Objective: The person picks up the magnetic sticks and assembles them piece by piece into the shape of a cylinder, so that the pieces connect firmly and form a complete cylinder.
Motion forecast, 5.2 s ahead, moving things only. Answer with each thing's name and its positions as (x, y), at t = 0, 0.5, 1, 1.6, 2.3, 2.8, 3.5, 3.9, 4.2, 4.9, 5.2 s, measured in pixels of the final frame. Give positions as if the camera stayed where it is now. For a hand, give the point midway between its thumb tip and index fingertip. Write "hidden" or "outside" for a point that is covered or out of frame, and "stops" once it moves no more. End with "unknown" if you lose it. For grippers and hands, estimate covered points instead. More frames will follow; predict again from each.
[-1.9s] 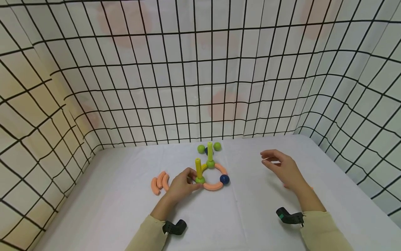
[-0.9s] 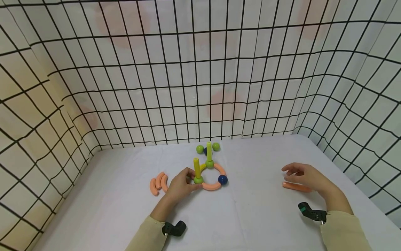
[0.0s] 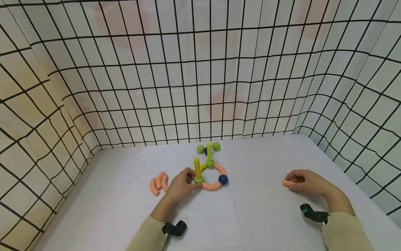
straight peach magnetic stick: (294, 185) (292, 183) (287, 173) (278, 166) (262, 164) (249, 166) (235, 167) (229, 169) stops
right hand: (288, 184) (286, 180) (283, 167) (276, 159) (263, 157) (249, 161) (237, 162) (232, 164) (230, 165) (227, 174) (227, 177)

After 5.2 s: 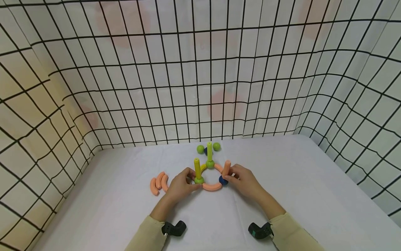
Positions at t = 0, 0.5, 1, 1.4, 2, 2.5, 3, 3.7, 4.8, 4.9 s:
left hand: (202, 181) (202, 180) (202, 180) (203, 180) (203, 181) (201, 181) (202, 178) (203, 154) (206, 150) (206, 150)

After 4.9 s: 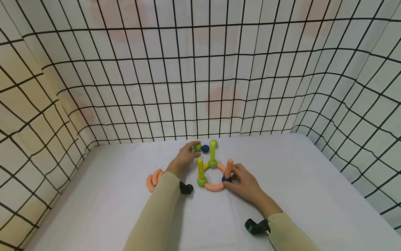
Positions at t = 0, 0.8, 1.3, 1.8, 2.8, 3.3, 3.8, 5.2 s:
green magnetic ball: (198, 148) (195, 153) (195, 156) (195, 154) (205, 138) (212, 138) stops
left hand: (203, 147) (200, 152) (201, 156) (200, 153) (209, 137) (216, 137) (217, 137) (210, 142)

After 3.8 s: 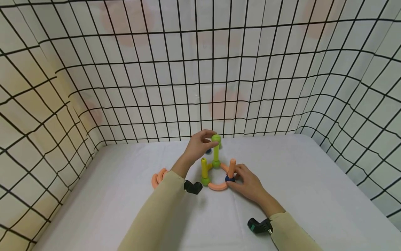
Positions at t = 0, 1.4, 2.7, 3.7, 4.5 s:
left hand: (220, 138) (214, 142) (212, 148) (211, 154) (207, 153)

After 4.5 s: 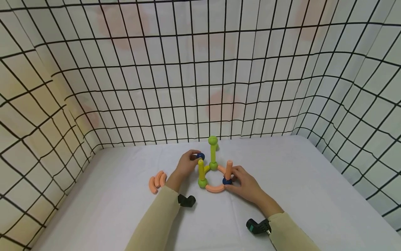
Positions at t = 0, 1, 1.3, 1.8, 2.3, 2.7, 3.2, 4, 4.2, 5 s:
dark blue magnetic ball: (200, 156) (193, 155) (193, 152) (198, 153) (199, 155) stops
left hand: (204, 155) (196, 153) (196, 150) (201, 153) (203, 156) (203, 156) (202, 156) (206, 157) (206, 158) (203, 160)

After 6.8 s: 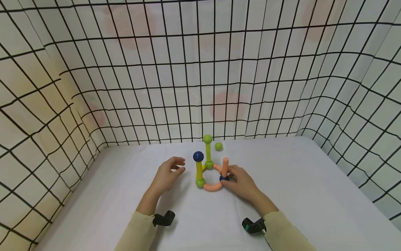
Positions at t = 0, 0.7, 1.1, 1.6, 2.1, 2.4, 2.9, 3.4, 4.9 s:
curved peach magnetic stick: (156, 183) (156, 183) (156, 183) (154, 184) (153, 184) (153, 183) (150, 175) (157, 166) (180, 157)
left hand: (187, 164) (164, 166) (160, 174) (161, 175) (159, 178) (158, 177) (156, 168) (161, 160) (184, 151)

